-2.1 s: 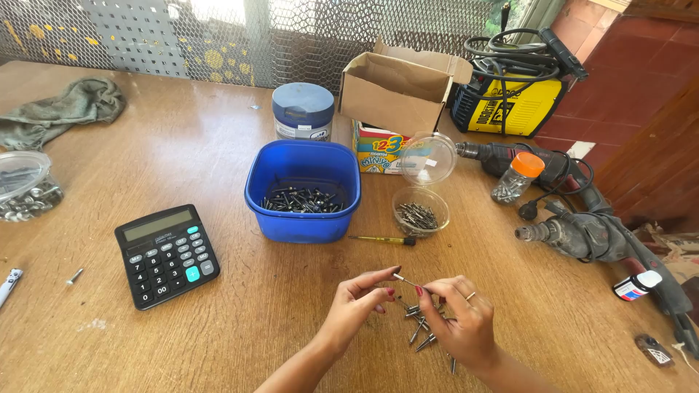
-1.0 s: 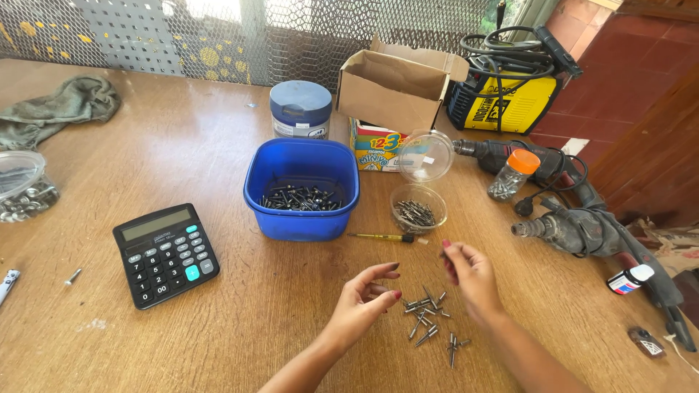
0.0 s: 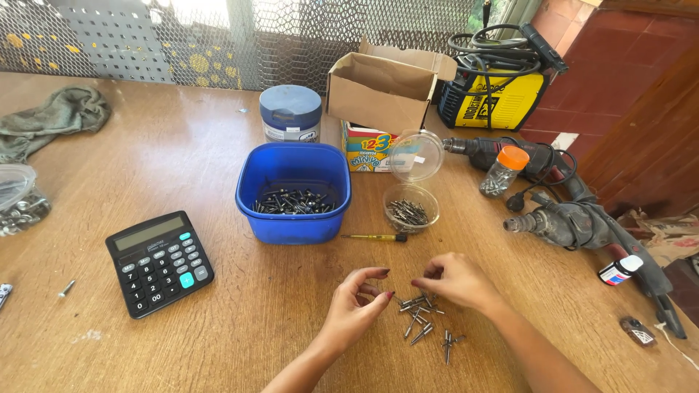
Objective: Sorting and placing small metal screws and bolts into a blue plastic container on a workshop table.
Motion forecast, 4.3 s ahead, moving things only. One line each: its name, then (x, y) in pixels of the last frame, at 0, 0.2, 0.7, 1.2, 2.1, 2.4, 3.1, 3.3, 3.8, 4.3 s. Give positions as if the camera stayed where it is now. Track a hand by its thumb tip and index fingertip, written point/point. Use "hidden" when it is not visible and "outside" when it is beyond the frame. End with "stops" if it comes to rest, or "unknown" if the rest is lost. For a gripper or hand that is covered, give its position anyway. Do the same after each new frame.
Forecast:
small metal pin: (424, 295) (424, 295) (421, 292) (399, 293) (395, 283) (390, 276) (384, 283) (382, 285) (388, 279) (417, 214)
left hand: (390, 294)/(389, 276) (391, 294)/(390, 278) (394, 301)/(395, 283) (401, 296)/(400, 294) (391, 287)/(392, 274) (386, 282)/(388, 274) (389, 284)/(384, 279) (389, 285)/(382, 281) (391, 284)/(384, 266) (396, 303)/(396, 285)
right hand: (412, 283)/(427, 286) (410, 292)/(423, 294) (416, 278)/(415, 279) (402, 296)/(407, 295) (405, 298)/(409, 294) (402, 292)/(401, 287) (389, 302)/(384, 300) (387, 305)/(380, 300) (393, 297)/(390, 292) (420, 217)/(422, 223)

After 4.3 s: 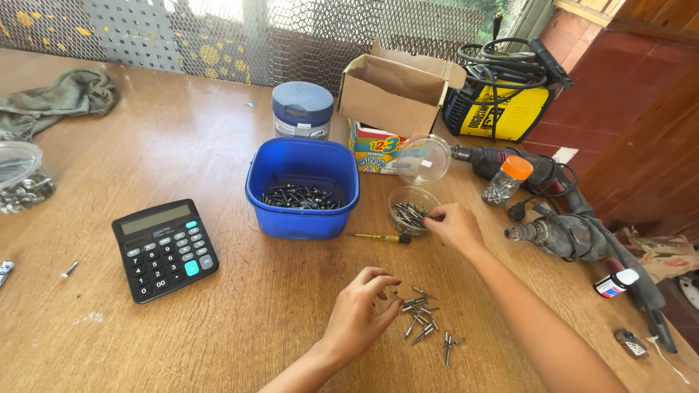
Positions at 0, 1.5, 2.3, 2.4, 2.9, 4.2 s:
left hand: (401, 302)/(401, 285) (404, 296)/(402, 287) (393, 280)/(392, 278) (393, 280)/(392, 279) (393, 280)/(393, 279) (387, 280)/(388, 282)
right hand: (425, 220)/(426, 226) (404, 293)/(399, 289) (398, 307)/(393, 306) (398, 308)/(393, 306) (401, 301)/(399, 302) (411, 301)/(410, 294)

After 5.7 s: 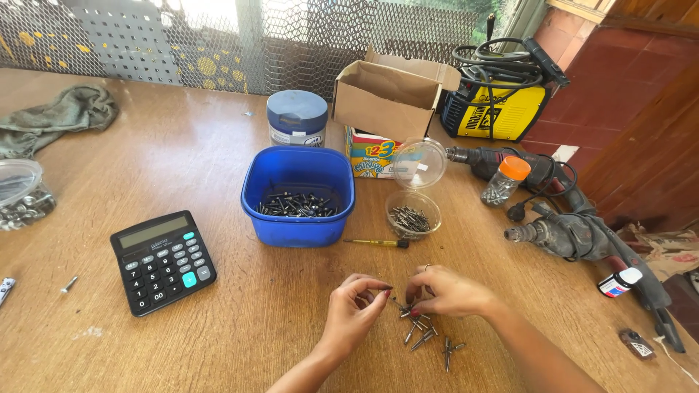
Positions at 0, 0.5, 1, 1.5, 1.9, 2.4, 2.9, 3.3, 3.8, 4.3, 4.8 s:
small metal pin: (408, 308) (397, 279) (386, 285) (385, 284) (387, 285) (389, 282) (386, 285) (413, 267) (412, 222) hidden hidden
left hand: (390, 293)/(393, 291) (394, 293)/(390, 282) (387, 284)/(387, 283) (378, 276)/(379, 275) (375, 277)/(377, 279) (374, 276)/(376, 276) (369, 277)/(375, 276) (375, 277)/(375, 271) (375, 284)/(379, 280) (379, 289)/(382, 284) (384, 294)/(388, 288)
right hand: (413, 312)/(410, 305) (400, 280)/(401, 279) (391, 296)/(385, 298) (394, 293)/(390, 295) (399, 295)/(392, 299) (401, 295)/(400, 292) (398, 297)/(400, 289) (417, 272)/(415, 267) (412, 225)/(416, 228) (407, 314)/(403, 299) (419, 317)/(420, 314)

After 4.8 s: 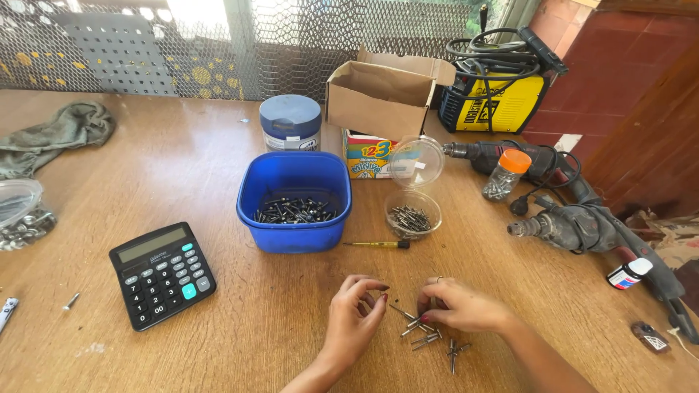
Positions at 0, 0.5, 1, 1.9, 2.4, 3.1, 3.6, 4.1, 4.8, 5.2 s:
small metal pin: (414, 322) (402, 303) (400, 291) (395, 302) (392, 287) (393, 294) (421, 235) (414, 211) hidden hidden
right hand: (423, 318)/(423, 315) (410, 298)/(410, 299) (410, 293)/(403, 282) (401, 313)/(406, 308) (403, 294)/(403, 291) (400, 300)/(395, 307) (423, 241)/(421, 243) (414, 211)/(417, 209) (390, 268)/(395, 265) (395, 269)/(396, 270)

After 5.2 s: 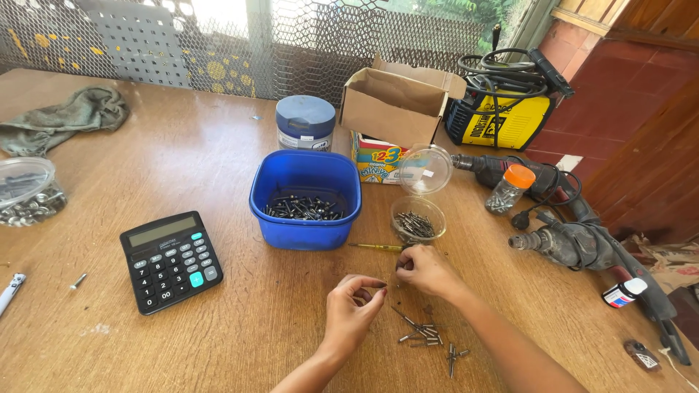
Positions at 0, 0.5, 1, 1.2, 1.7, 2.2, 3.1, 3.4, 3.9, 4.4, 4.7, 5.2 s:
small metal pin: hidden (394, 287) (396, 285) (397, 287) (400, 278) (406, 278) (414, 288) (421, 288) (414, 287) (447, 227) hidden hidden
left hand: (384, 291)/(385, 288) (386, 293)/(387, 288) (385, 292)/(386, 288) (384, 292)/(386, 288) (385, 292)/(386, 287) (395, 291)/(400, 285) (387, 284)/(388, 285) (389, 287)/(390, 288) (390, 286)/(388, 289) (395, 297)/(395, 290) stops
right hand: (401, 272)/(401, 273) (396, 284)/(403, 278) (406, 292)/(404, 289) (408, 286)/(404, 284) (404, 292)/(407, 289) (404, 298)/(401, 297) (407, 309)/(407, 309) (408, 313)/(409, 310) (402, 311)/(401, 310) (433, 228)/(432, 226) (436, 218)/(436, 220) (398, 318)/(409, 308)

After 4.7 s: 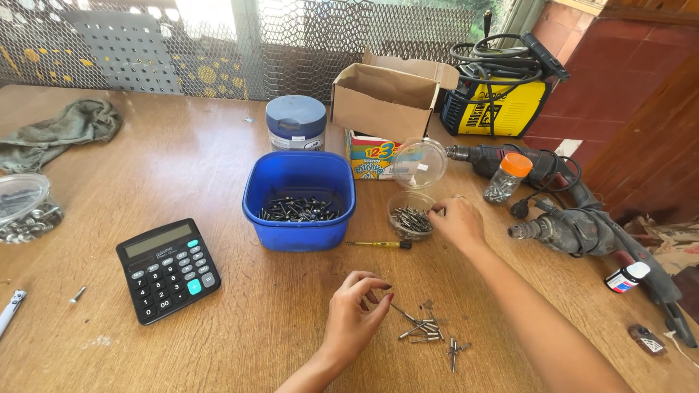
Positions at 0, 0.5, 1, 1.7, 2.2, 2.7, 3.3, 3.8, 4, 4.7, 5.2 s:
small metal pin: (404, 313) (402, 312) (391, 286) (389, 286) (391, 292) (390, 289) (388, 287) (388, 287) (393, 288) (405, 281) (427, 215)
left hand: (390, 296)/(391, 289) (388, 295)/(389, 286) (389, 291)/(386, 284) (384, 281)/(383, 279) (382, 281)/(384, 288) (381, 281)/(383, 283) (393, 291)/(387, 289) (386, 283)/(383, 285) (382, 280)/(384, 286) (382, 279)/(384, 279) (390, 286)/(389, 287)
right hand: (431, 212)/(431, 214) (395, 316)/(406, 305) (395, 294)/(396, 290) (396, 298)/(395, 294) (399, 305)/(399, 301) (401, 302)/(400, 300) (391, 307)/(388, 303) (401, 300)/(397, 298) (405, 299)/(403, 294) (408, 291)/(407, 281) (429, 216)/(428, 212)

